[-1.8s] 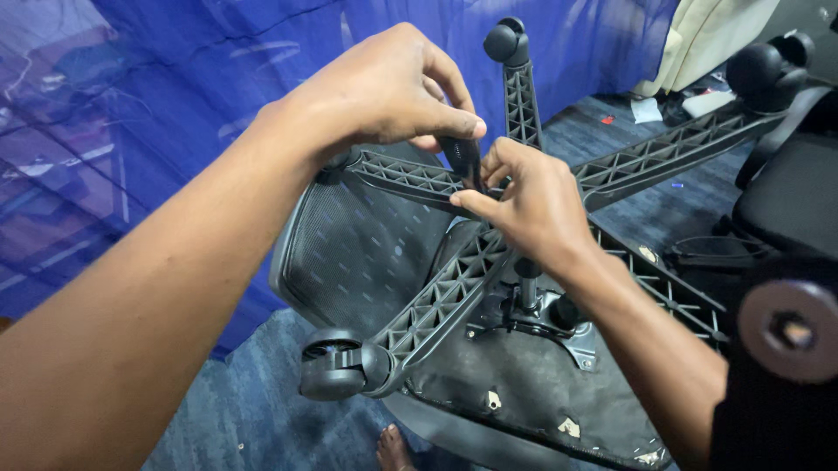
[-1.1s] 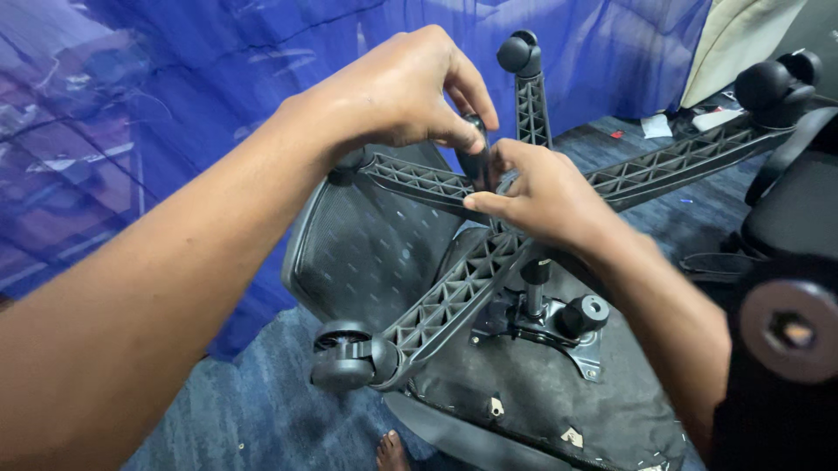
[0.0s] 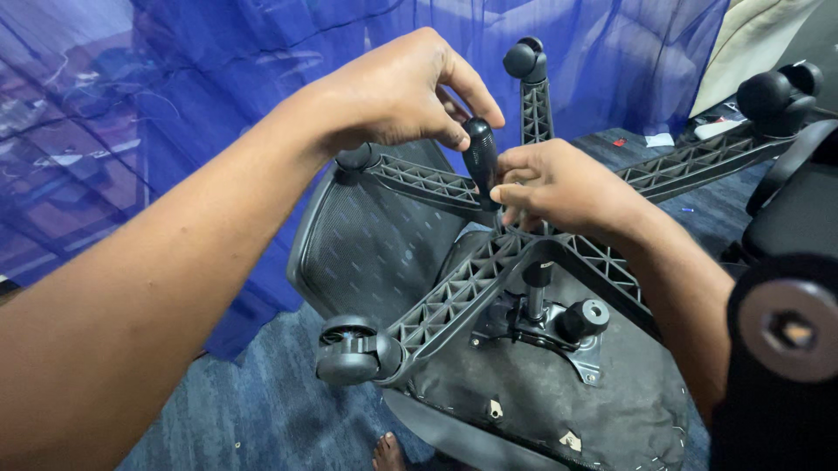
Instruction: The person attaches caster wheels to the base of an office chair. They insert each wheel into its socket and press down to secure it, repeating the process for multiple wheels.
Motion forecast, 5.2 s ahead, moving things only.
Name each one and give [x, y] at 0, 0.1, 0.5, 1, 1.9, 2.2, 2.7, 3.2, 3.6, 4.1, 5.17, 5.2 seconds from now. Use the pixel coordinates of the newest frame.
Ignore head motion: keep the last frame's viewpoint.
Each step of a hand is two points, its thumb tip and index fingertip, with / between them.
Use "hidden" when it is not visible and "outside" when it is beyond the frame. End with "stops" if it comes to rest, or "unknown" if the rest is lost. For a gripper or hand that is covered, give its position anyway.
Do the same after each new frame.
left hand: [470, 147]/[508, 119] [480, 124]/[476, 115] [467, 147]/[508, 118] [458, 142]/[493, 120] [470, 133]/[461, 120] [469, 147]/[497, 120] [464, 151]/[491, 122] [467, 154]/[471, 125] [479, 138]/[467, 128] [478, 128]/[462, 118] [474, 139]/[462, 124] [476, 142]/[469, 125]
right hand: [492, 196]/[482, 190] [487, 193]/[480, 179] [480, 201]/[482, 203] [474, 202]/[479, 194] [483, 205]/[503, 186] [477, 203]/[476, 185] [479, 199]/[472, 188] [470, 200]/[494, 178] [469, 199]/[493, 180] [478, 198]/[490, 187] [478, 208]/[490, 196] [480, 210]/[490, 200]

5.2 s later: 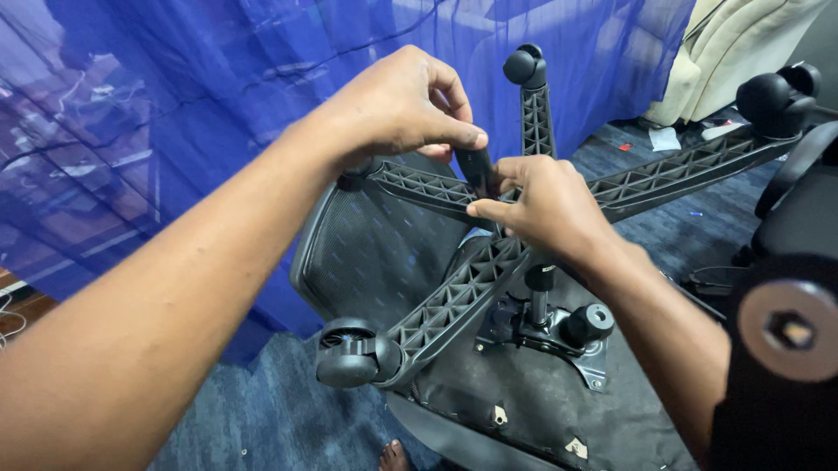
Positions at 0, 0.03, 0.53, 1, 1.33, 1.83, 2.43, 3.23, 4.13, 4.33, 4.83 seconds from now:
black-handled screwdriver: [482, 182] [481, 182] [485, 184] [483, 179] [485, 126] [456, 142] [430, 156] [416, 151] [419, 156] [418, 158] [424, 168]
left hand: [474, 144]/[462, 130] [476, 147]/[468, 131] [476, 157]/[495, 129] [468, 145]/[476, 124] [475, 55]/[480, 47] [430, 166]/[428, 155] [431, 172]/[422, 148] [424, 164]/[412, 151] [431, 176]/[418, 155] [425, 176]/[420, 161] [417, 186]/[419, 171]
right hand: [480, 211]/[492, 200] [481, 213]/[491, 203] [496, 210]/[499, 193] [487, 209]/[501, 196] [483, 155]/[490, 150] [457, 157]/[456, 137] [445, 167]/[443, 133] [430, 152]/[426, 120] [417, 153]/[447, 135] [425, 167]/[448, 125] [426, 165]/[457, 140]

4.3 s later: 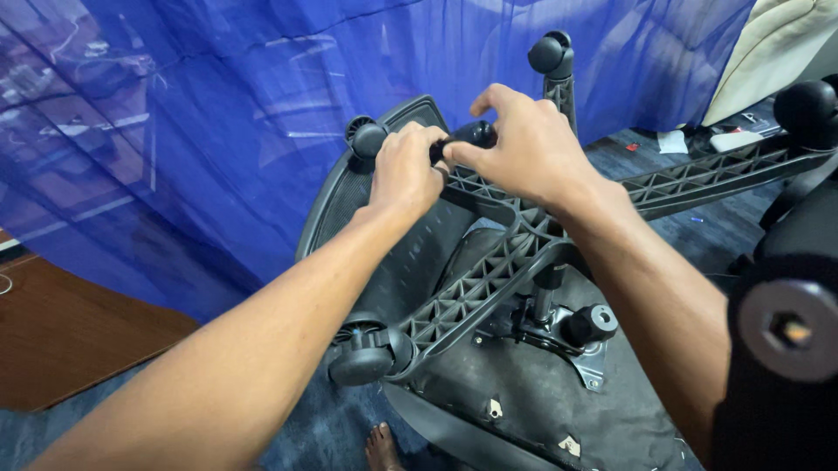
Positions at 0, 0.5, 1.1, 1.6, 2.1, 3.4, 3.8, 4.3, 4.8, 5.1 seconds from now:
black-handled screwdriver: [446, 144] [451, 155] [455, 147] [451, 146] [456, 151] [463, 166] [466, 163] [445, 168] [440, 157] [451, 163]
left hand: [450, 163]/[446, 147] [441, 172]/[445, 157] [453, 166]/[448, 141] [452, 167]/[449, 135] [454, 168]/[458, 131] [459, 180]/[462, 154] [452, 180]/[455, 159] [425, 159]/[436, 167] [432, 137]/[433, 159] [436, 151]/[452, 158]
right hand: [455, 154]/[484, 111] [456, 152]/[490, 129] [460, 147]/[480, 130] [465, 138]/[495, 154] [473, 128]/[494, 178] [477, 148]/[480, 192] [464, 174]/[490, 161] [453, 142]/[470, 194] [451, 176]/[470, 141] [460, 131]/[476, 186]

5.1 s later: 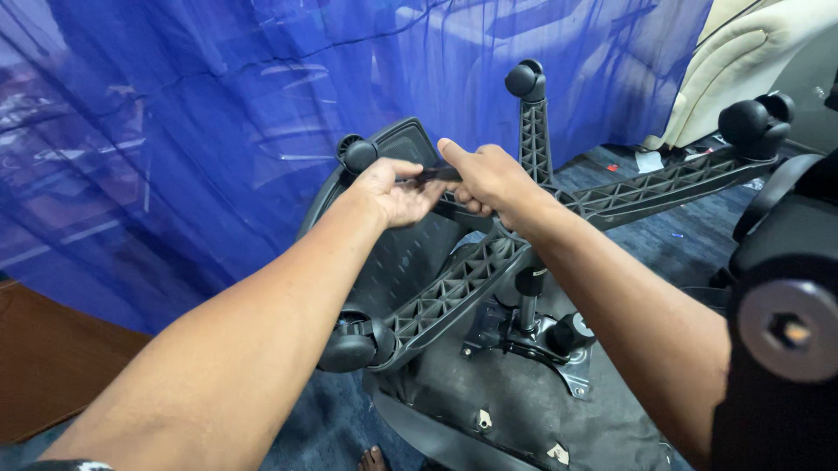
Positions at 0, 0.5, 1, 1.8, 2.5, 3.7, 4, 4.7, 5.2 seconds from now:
left hand: [419, 163]/[434, 170] [418, 156]/[429, 170] [421, 162]/[434, 176] [423, 162]/[424, 175] [428, 155]/[425, 172] [427, 163]/[422, 178] [423, 165]/[429, 180] [421, 166]/[416, 164] [457, 190]/[447, 169]
right hand: [439, 142]/[456, 193] [439, 152]/[459, 194] [449, 157]/[472, 195] [437, 171]/[478, 180] [439, 180]/[466, 169] [432, 193]/[467, 189] [435, 158]/[446, 206] [447, 144]/[462, 198] [454, 146]/[481, 181]

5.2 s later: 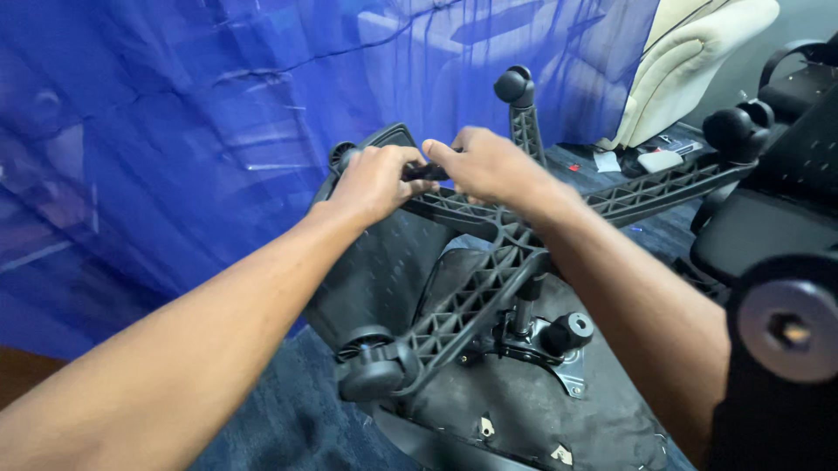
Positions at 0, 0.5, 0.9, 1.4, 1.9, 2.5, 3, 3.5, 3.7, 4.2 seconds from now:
black-handled screwdriver: [422, 171] [441, 169] [441, 174] [450, 171] [441, 175] [429, 168] [426, 163] [436, 163] [440, 164] [439, 157]
left hand: [435, 188]/[424, 167] [450, 186]/[428, 161] [451, 193]/[442, 166] [447, 192]/[435, 174] [433, 193]/[430, 168] [431, 187]/[429, 165] [427, 176]/[420, 160] [435, 180]/[434, 160] [437, 180]/[436, 149] [432, 177]/[434, 156]
right hand: [428, 144]/[459, 178] [450, 136]/[478, 181] [463, 153]/[484, 172] [458, 160]/[478, 155] [449, 142]/[477, 194] [439, 161]/[462, 158] [439, 161]/[473, 160] [444, 155]/[475, 135] [455, 157]/[478, 155] [449, 158]/[469, 140]

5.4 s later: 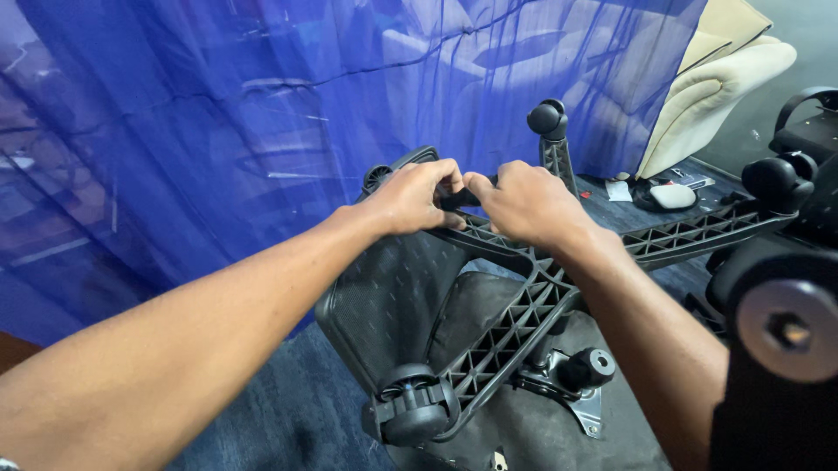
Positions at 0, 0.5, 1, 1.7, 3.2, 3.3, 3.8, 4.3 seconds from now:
black-handled screwdriver: [456, 199] [462, 206] [472, 214] [474, 207] [469, 208] [473, 211] [458, 204] [477, 209]
left hand: [457, 223]/[449, 192] [454, 224]/[457, 204] [458, 231]/[452, 202] [456, 219]/[460, 200] [469, 225]/[468, 204] [467, 229]/[469, 207] [464, 221]/[455, 200] [471, 225]/[473, 204]
right hand: [472, 179]/[507, 210] [468, 203]/[503, 179] [483, 179]/[500, 221] [486, 174]/[503, 231] [495, 197]/[516, 235] [498, 184]/[497, 234] [479, 201]/[500, 226] [495, 223]/[508, 198]

